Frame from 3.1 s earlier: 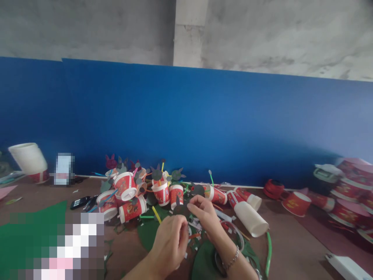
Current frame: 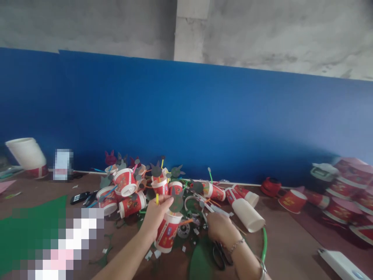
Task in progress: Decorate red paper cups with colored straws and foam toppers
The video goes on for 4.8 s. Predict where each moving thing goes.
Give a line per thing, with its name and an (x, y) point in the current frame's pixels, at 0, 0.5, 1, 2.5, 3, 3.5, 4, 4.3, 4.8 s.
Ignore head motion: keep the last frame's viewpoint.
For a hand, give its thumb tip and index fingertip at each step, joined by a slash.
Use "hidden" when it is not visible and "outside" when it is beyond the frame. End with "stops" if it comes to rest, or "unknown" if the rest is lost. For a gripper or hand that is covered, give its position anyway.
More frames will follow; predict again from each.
red paper cup with straws and dark foam topper: (167, 232) (168, 236) (169, 241) (170, 241) (170, 243) (169, 244) (168, 244) (168, 243) (165, 243)
black-handled scissors: (213, 229) (208, 208) (200, 205) (194, 214) (193, 215) (193, 215) stops
left hand: (174, 198)/(174, 198) (178, 201)/(177, 205) (182, 206)/(180, 209) (178, 202)/(178, 204) (179, 204)/(179, 207) stops

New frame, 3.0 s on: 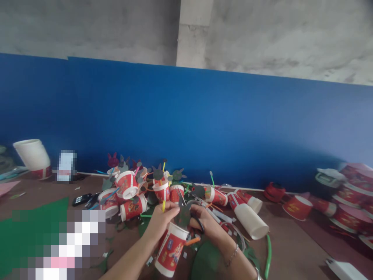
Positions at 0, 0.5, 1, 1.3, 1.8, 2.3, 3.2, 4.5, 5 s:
red paper cup with straws and dark foam topper: (171, 249) (170, 250) (170, 249) (169, 248) (167, 249) (173, 230) (168, 210) (168, 202) (171, 211)
black-handled scissors: (195, 220) (195, 219) (195, 219) (195, 218) (196, 217) (200, 209) (207, 226) hidden (209, 226)
small clear plastic bag: hidden hidden hidden hidden hidden hidden hidden (184, 212) (184, 233)
left hand: (180, 208)/(181, 211) (180, 208)/(181, 212) (179, 208)/(179, 211) (179, 208)/(179, 211) (181, 209)/(180, 213) (175, 202)/(174, 201) (162, 194)/(160, 193) (181, 215)/(188, 203) (166, 211)/(177, 198)
right hand: (186, 223)/(182, 217) (184, 221)/(184, 218) (184, 222)/(184, 218) (186, 222)/(185, 218) (190, 223)/(190, 222) (196, 214)/(196, 208) (214, 228)/(209, 222) (185, 214)/(184, 218) (186, 246)/(184, 233)

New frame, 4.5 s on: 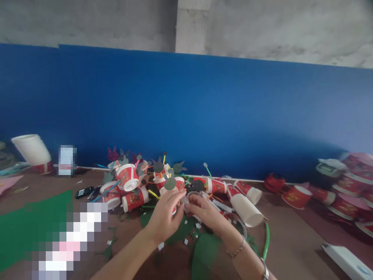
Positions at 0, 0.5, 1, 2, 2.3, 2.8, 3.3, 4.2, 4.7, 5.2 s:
red paper cup with straws and dark foam topper: (168, 193) (171, 201) (167, 194) (160, 201) stops
thin white tape roll: (236, 227) (236, 227) (236, 227) (236, 227) (236, 227) (236, 227) (236, 227) (236, 227) (235, 229) (234, 195)
small clear plastic bag: (185, 202) (185, 221) (188, 214) (194, 197) (193, 259) stops
left hand: (181, 205)/(188, 193) (166, 202)/(177, 189) (164, 198)/(173, 188) (177, 227)/(183, 229) (170, 237)/(178, 239) (171, 233)/(179, 234) (175, 227)/(180, 228) (179, 229)/(172, 234) (173, 219)/(179, 225) (177, 212)/(188, 211)
right hand: (185, 204)/(185, 207) (187, 234)/(185, 222) (174, 244)/(170, 238) (194, 199)/(193, 192) (202, 192)/(200, 189) (222, 205)/(217, 207) (220, 204)/(215, 204) (228, 209)/(228, 214) (227, 233)/(230, 229) (220, 201)/(220, 206)

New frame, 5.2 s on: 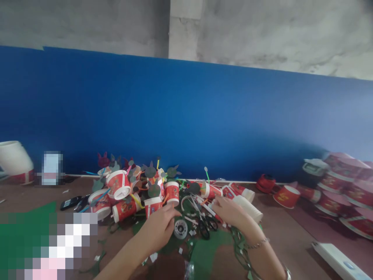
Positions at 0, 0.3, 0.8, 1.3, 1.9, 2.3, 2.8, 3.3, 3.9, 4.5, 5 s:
thin white tape roll: (227, 199) (192, 205) (189, 200) (187, 202) (192, 199) (194, 201) (195, 202) (196, 204) (202, 209) (210, 216) (210, 216)
left hand: (171, 219)/(182, 217) (175, 215)/(181, 194) (175, 214)/(184, 201) (177, 209)/(181, 206) (181, 200)/(182, 204) (178, 202)/(179, 205) (177, 205)/(180, 208) (175, 193)/(178, 200) (178, 197)/(180, 208) (157, 185)/(158, 170) (158, 185)/(160, 173)
right hand: (215, 205)/(214, 210) (189, 203)/(190, 207) (185, 204)/(183, 212) (182, 207)/(180, 218) (187, 202)/(186, 215) (184, 205)/(188, 218) (183, 204)/(191, 217) (211, 215)/(205, 214) (180, 203)/(183, 210) (170, 241)/(169, 242) (168, 245)/(167, 241)

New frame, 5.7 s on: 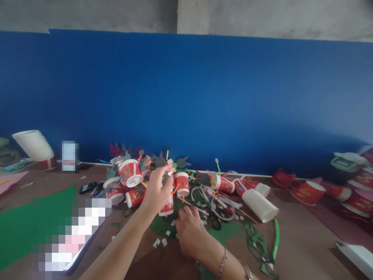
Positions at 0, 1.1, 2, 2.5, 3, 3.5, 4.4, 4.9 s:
thin white tape roll: (222, 208) (222, 208) (222, 208) (222, 208) (228, 216) (225, 214) (226, 229) (226, 229)
left hand: (170, 177)/(174, 166) (190, 194)/(190, 192) (195, 194)/(192, 202) (193, 201)/(192, 207) (196, 212)/(197, 218) (196, 210)/(197, 216) (192, 206)/(193, 210) (191, 205)/(192, 210)
right hand: (178, 237)/(179, 231) (190, 205)/(193, 206) (196, 196)/(195, 187) (208, 188)/(204, 187) (222, 199)/(217, 201) (222, 201)/(219, 199) (211, 211)/(207, 208) (215, 197)/(211, 196)

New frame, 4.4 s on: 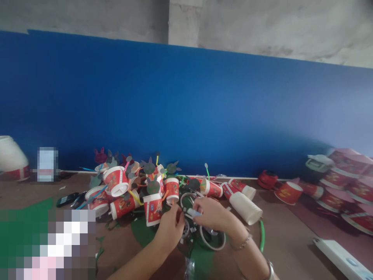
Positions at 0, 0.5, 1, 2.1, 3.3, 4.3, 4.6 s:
left hand: (181, 213)/(182, 217) (180, 212)/(181, 217) (180, 213)/(182, 217) (180, 215)/(183, 217) (179, 201)/(179, 207) (159, 193)/(162, 190) (162, 194)/(164, 192)
right hand: (200, 217)/(196, 214) (204, 202)/(201, 201) (188, 208)/(185, 213) (189, 207)/(185, 210) (188, 205)/(186, 206) (173, 191)/(173, 196) (173, 191)/(172, 197)

